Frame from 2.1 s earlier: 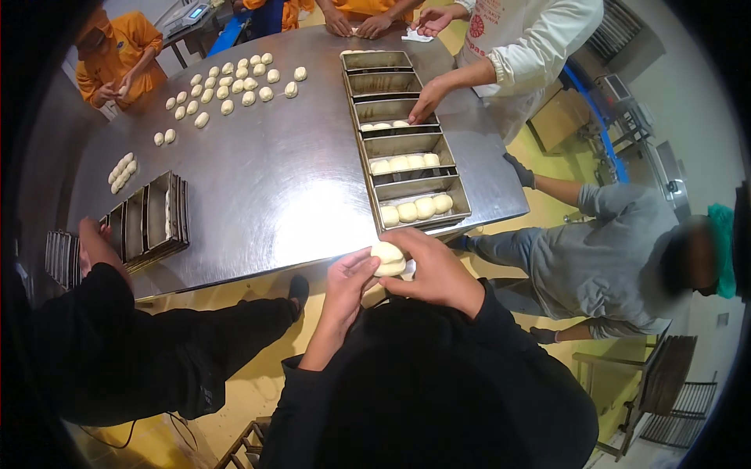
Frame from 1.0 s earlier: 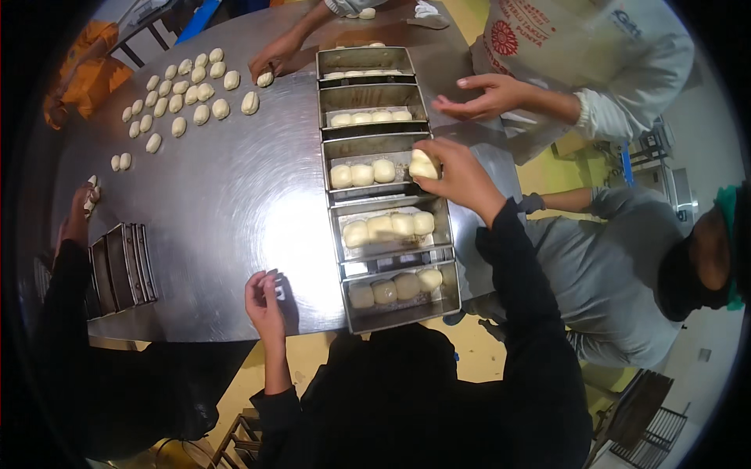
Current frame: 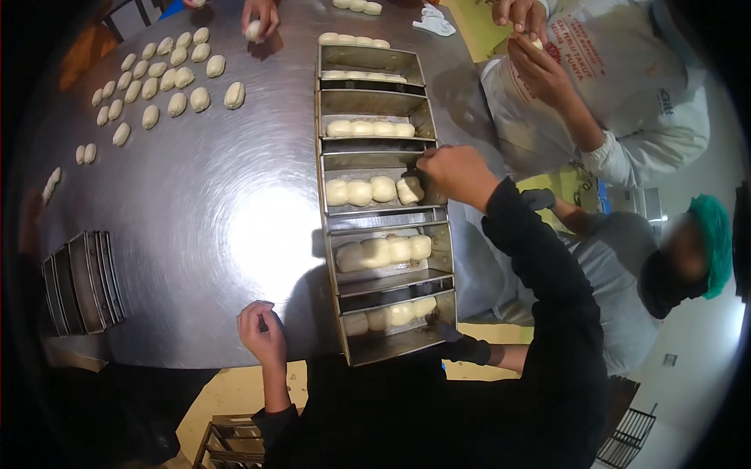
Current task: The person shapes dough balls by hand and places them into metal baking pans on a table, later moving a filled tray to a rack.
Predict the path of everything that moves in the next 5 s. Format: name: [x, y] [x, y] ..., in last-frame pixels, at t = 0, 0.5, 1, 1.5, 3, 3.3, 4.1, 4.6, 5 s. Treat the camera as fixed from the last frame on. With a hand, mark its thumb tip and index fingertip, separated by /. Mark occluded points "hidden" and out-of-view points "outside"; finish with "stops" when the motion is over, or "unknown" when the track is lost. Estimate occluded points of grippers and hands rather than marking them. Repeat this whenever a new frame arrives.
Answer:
left hand: [264, 311]/[268, 310] [266, 312]/[271, 311] [254, 307]/[258, 304] [217, 288]/[220, 279] [216, 279]/[208, 243] [207, 278]/[200, 235] [216, 261]/[209, 213] [233, 262]/[225, 215] [229, 258]/[221, 215]
right hand: [434, 178]/[431, 170] [414, 200]/[419, 184] [484, 235]/[483, 219] [410, 366]/[405, 349] [232, 371]/[235, 357] [222, 278]/[224, 269] [265, 256]/[275, 224] [277, 244]/[286, 208] [270, 192]/[280, 164]

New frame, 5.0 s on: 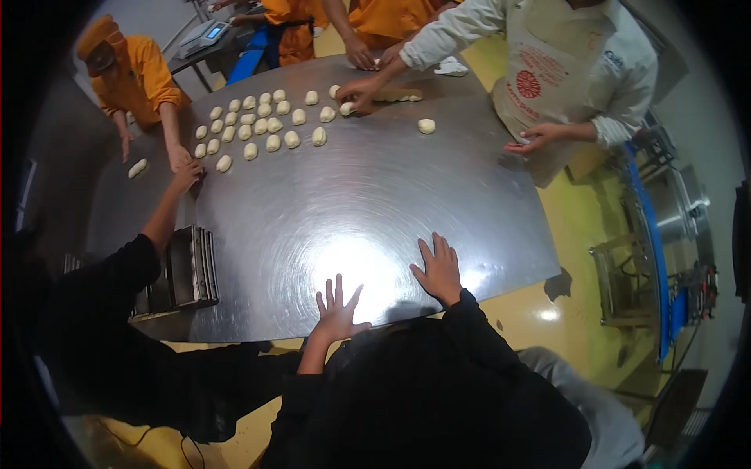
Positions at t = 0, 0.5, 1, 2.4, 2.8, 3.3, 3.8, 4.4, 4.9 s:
pale dough ball: [318, 136] [318, 136] [325, 137] [378, 210] [366, 233] [384, 217] stops
left hand: [369, 328]/[358, 287] [381, 318]/[361, 279] [394, 315]/[383, 276] [390, 315]/[379, 311] [442, 364]/[427, 358] [394, 432]/[387, 409] [439, 426]/[421, 422] [411, 377]/[393, 368] [378, 395]/[368, 386]
right hand: [414, 268]/[423, 241] [352, 196]/[359, 173] [325, 142]/[336, 134] [392, 215]/[374, 197] [372, 267]/[366, 258] [431, 445]/[408, 453] [427, 443]/[422, 441] [400, 359]/[391, 361] [412, 304]/[408, 305]

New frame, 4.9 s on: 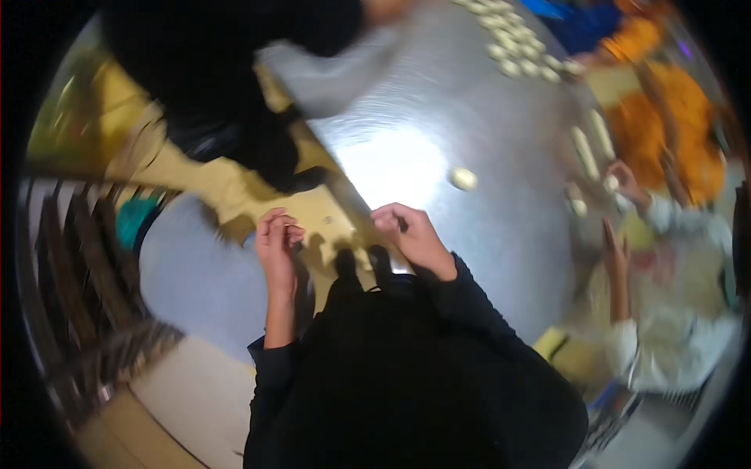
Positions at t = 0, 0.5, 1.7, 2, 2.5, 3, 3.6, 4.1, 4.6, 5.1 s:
pale dough ball: [464, 178] [483, 186] [474, 180] hidden hidden hidden hidden hidden hidden hidden
left hand: [280, 221]/[285, 211] [469, 190]/[462, 179] [335, 194]/[326, 180] [147, 304]/[146, 315] [80, 354]/[87, 398] [82, 351]/[80, 383] [83, 331]/[77, 335] [81, 353]/[73, 352] [76, 395]/[75, 401] [83, 407]/[90, 435]
right hand: [386, 223]/[383, 220] [477, 197]/[493, 179] [472, 198]/[482, 154] [377, 160]/[372, 121] [264, 180]/[249, 169] [123, 233]/[118, 229] unknown

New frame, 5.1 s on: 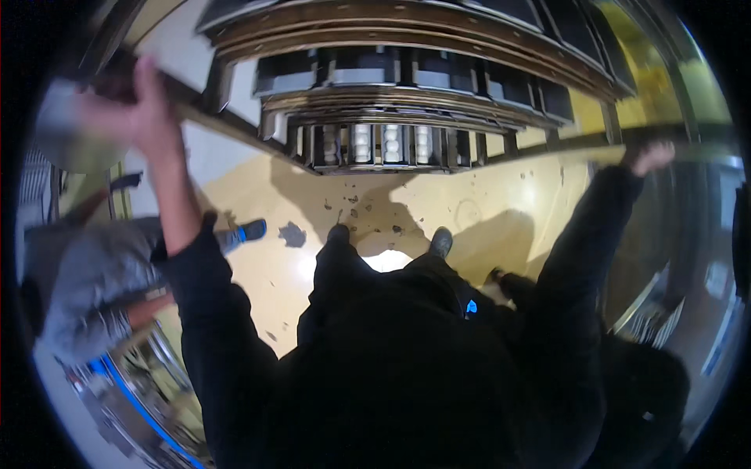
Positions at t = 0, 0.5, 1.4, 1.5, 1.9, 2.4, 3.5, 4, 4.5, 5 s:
five-compartment metal loaf pan: [393, 117] [393, 117] [417, 129] [415, 134] [407, 119] hidden [403, 135] [387, 181] [362, 256] [401, 327]
left hand: [149, 57]/[89, 86] [311, 138]/[314, 141] [301, 144]/[305, 144] [297, 155]/[303, 153] [292, 120]/[299, 121] [322, 137]/[327, 140] [285, 159]/[303, 161] [260, 205]/[261, 195] [257, 202]/[265, 197] [359, 154]/[374, 158]
right hand: [661, 135]/[656, 131] [492, 151]/[484, 149] [496, 148]/[488, 146] [496, 157]/[488, 157] [493, 127]/[488, 124] [452, 127]/[442, 127] [447, 147]/[440, 146] [429, 218]/[427, 216] [378, 328]/[392, 321] [354, 378]/[359, 374]

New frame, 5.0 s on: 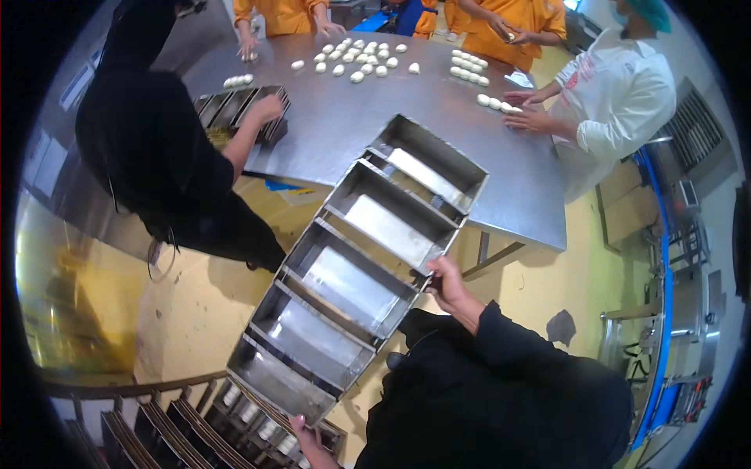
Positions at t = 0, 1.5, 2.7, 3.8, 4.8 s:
five-compartment metal loaf pan: [350, 281] [466, 221] [458, 195] stops
left hand: [299, 415]/[296, 400] [374, 142]/[377, 150] [275, 263]/[262, 245] [263, 316]/[283, 301] [293, 425]/[302, 403]
right hand: [424, 262]/[423, 256] [467, 281]/[463, 282] [398, 284]/[408, 255] [287, 301]/[283, 298] [312, 412]/[296, 403]

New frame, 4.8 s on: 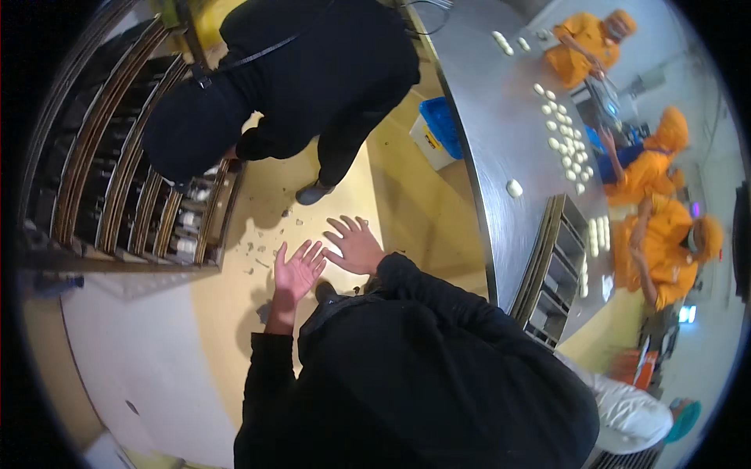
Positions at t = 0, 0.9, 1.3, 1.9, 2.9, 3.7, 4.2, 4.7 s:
left hand: [287, 239]/[316, 237] [281, 322]/[287, 327] [268, 284]/[273, 288] [260, 212]/[263, 222] [492, 157]/[497, 158] [499, 184]/[491, 189] [501, 188]/[492, 189] [502, 201]/[511, 201]
right hand: [327, 252]/[324, 231] [427, 284]/[429, 283] [399, 253]/[400, 256] [409, 221]/[407, 227] [503, 219]/[511, 220] [509, 208]/[506, 202] [513, 203]/[512, 206] [502, 200]/[506, 209]

